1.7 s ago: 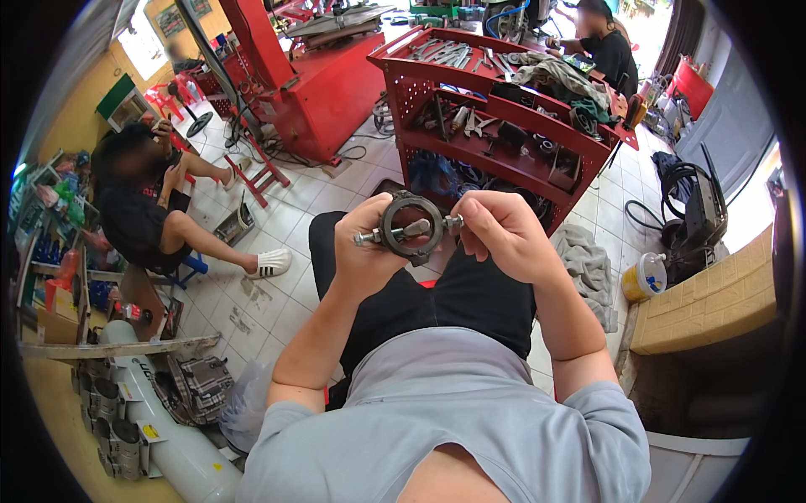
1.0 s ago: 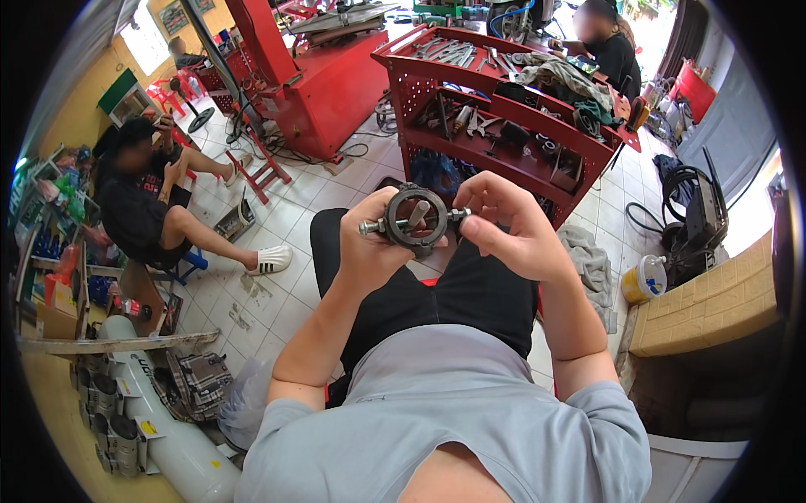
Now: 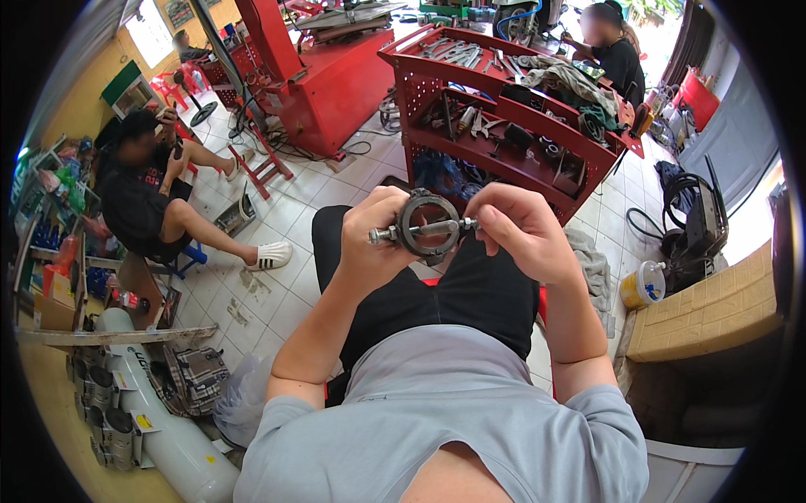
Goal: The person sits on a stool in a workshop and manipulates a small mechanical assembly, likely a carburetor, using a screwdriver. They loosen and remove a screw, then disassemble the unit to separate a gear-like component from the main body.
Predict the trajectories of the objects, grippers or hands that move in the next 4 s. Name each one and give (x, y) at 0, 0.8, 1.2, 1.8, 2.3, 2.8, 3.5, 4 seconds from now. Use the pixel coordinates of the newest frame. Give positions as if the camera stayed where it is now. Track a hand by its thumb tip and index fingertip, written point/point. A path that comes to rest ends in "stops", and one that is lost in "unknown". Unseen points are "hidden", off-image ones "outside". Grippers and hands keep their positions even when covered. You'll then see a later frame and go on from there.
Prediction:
right hand: (473, 225)/(471, 222) (475, 213)/(470, 217) (473, 225)/(468, 213) (469, 232)/(467, 219) (474, 219)/(468, 216) (475, 205)/(470, 220) (477, 208)/(470, 215) (476, 215)/(471, 215)

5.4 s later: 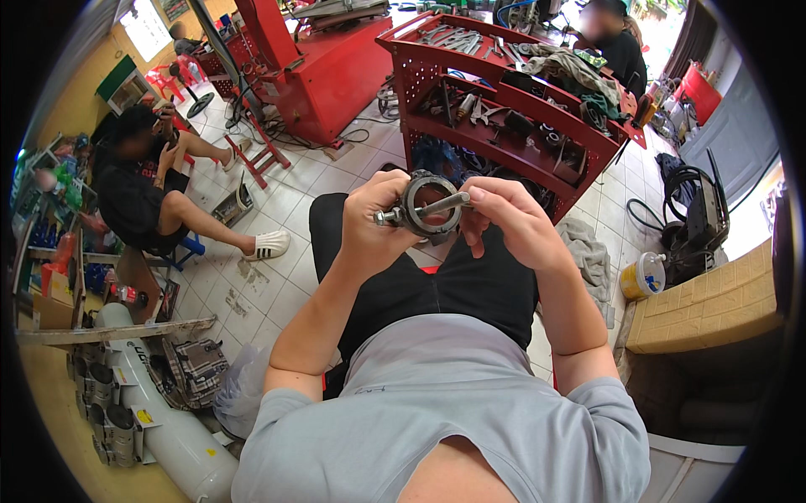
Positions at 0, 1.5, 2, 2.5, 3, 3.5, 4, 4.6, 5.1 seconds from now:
cylindrical metal assembly with shaft: (429, 206) (445, 115) (449, 110) (392, 146) (352, 173) (390, 181) (408, 188) (408, 184) (409, 178)
silver bolt with nut: hidden hidden hidden hidden (445, 165) (431, 163) (421, 172) (419, 171) (417, 166)
left hand: (439, 222)/(429, 201) (442, 140)/(427, 130) (445, 131)/(430, 121) (410, 142)/(402, 141) (353, 154)/(350, 162) (390, 160)/(390, 171) (410, 172)/(410, 176) (414, 171)/(410, 173) (416, 166)/(415, 166)
right hand: (472, 191)/(460, 217) (459, 130)/(446, 127) (448, 129)/(434, 127) (435, 156)/(430, 160) (446, 162)/(442, 166) (430, 167)/(425, 166) (428, 175)/(419, 172) (424, 170)/(425, 170) (424, 163)/(425, 167)

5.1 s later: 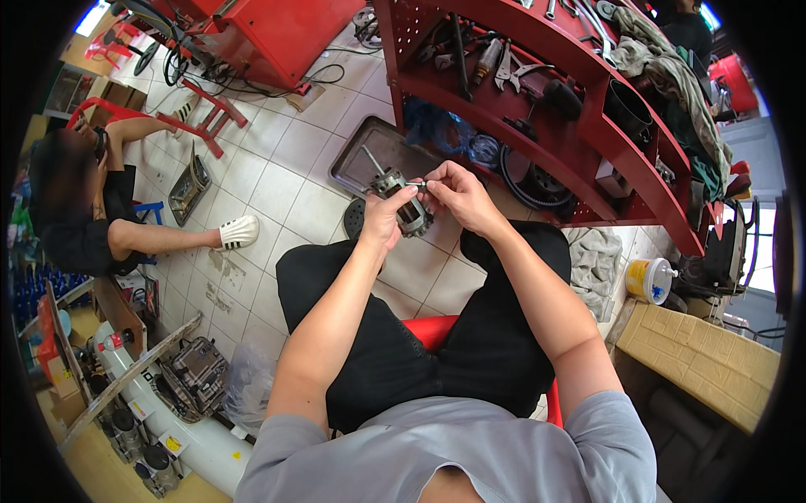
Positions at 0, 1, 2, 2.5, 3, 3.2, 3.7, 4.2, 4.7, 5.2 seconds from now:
silver bolt with nut: (417, 184) (417, 179) (424, 166) (421, 172) (421, 179) (422, 181) (417, 184) (421, 183) stops

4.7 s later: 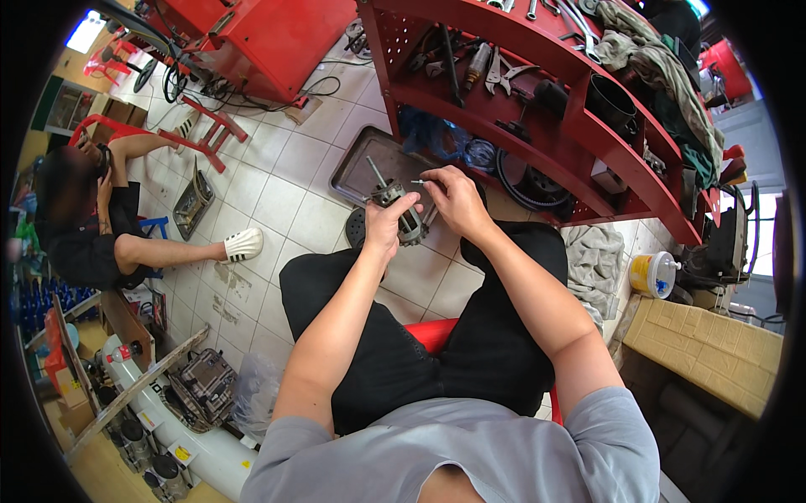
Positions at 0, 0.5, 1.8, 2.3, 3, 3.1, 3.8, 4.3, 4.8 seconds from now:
right hand: (428, 185)/(427, 177) (425, 187)/(424, 179) (430, 180)/(435, 177) (423, 187)/(428, 183) (422, 193)/(426, 189) (422, 194)/(425, 191) (418, 200)/(423, 196) (416, 193)/(413, 193) (420, 211)/(413, 201)

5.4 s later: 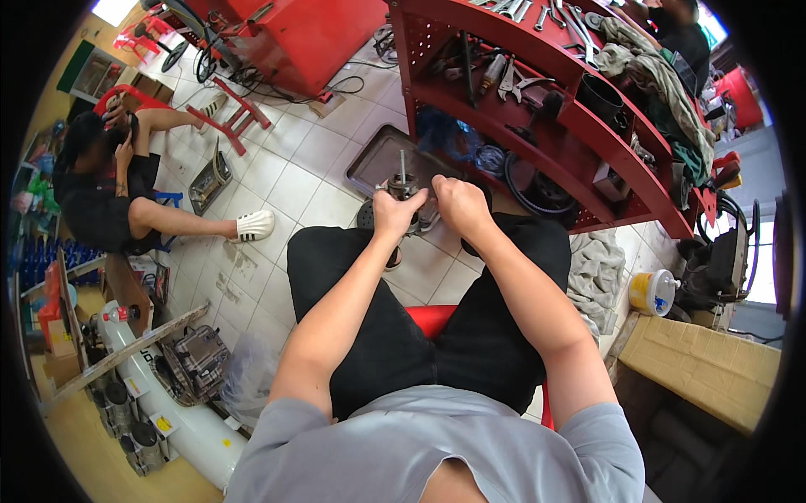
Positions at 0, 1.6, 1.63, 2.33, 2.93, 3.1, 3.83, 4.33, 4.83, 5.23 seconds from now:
cylindrical metal assembly with shaft: (404, 195) (435, 200) (434, 198) (406, 169) (398, 155) (405, 153) (454, 176) (455, 241) (460, 300) (465, 331)
silver bolt with nut: hidden (422, 204) (422, 203) (375, 162) (377, 161) (387, 159) (428, 187) (424, 241) (414, 311) (417, 344)
left hand: (424, 190)/(416, 191) (445, 197)/(442, 207) (444, 196)/(441, 206) (400, 155)/(406, 153) (400, 149)/(407, 149) (407, 147)/(413, 149) (456, 198)/(465, 176) (416, 262)/(424, 232) (407, 321)/(403, 297) (422, 352)/(411, 335)
right hand: (437, 196)/(445, 191) (433, 221)/(436, 215) (434, 222)/(437, 216) (445, 193)/(453, 193) (441, 231)/(446, 231) (442, 228)/(450, 229) (430, 198)/(441, 147) (426, 257)/(436, 234) (424, 324)/(438, 285) (427, 349)/(444, 309)

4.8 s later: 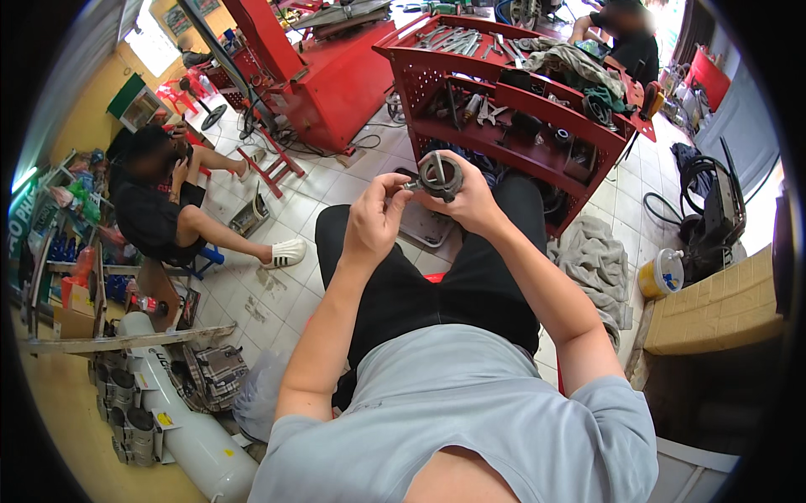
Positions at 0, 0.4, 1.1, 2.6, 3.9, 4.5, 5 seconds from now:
cylindrical metal assembly with shaft: (440, 177) (442, 184) (433, 183) (435, 178) (436, 178) (430, 162) (426, 169)
silver bolt with nut: (411, 186) (411, 192) hidden hidden (411, 179) (414, 151) (413, 160)
left hand: (406, 191)/(403, 178) (415, 197)/(407, 187) (404, 183)/(401, 193) (412, 176)/(408, 181) (403, 170)/(404, 187) (403, 136)/(408, 163) (404, 150)/(408, 159)
right hand: (418, 197)/(424, 170) (420, 204)/(425, 167) (414, 204)/(420, 168) (418, 198)/(427, 163) (419, 193)/(431, 165) (422, 154)/(419, 156) (422, 164)/(418, 162)

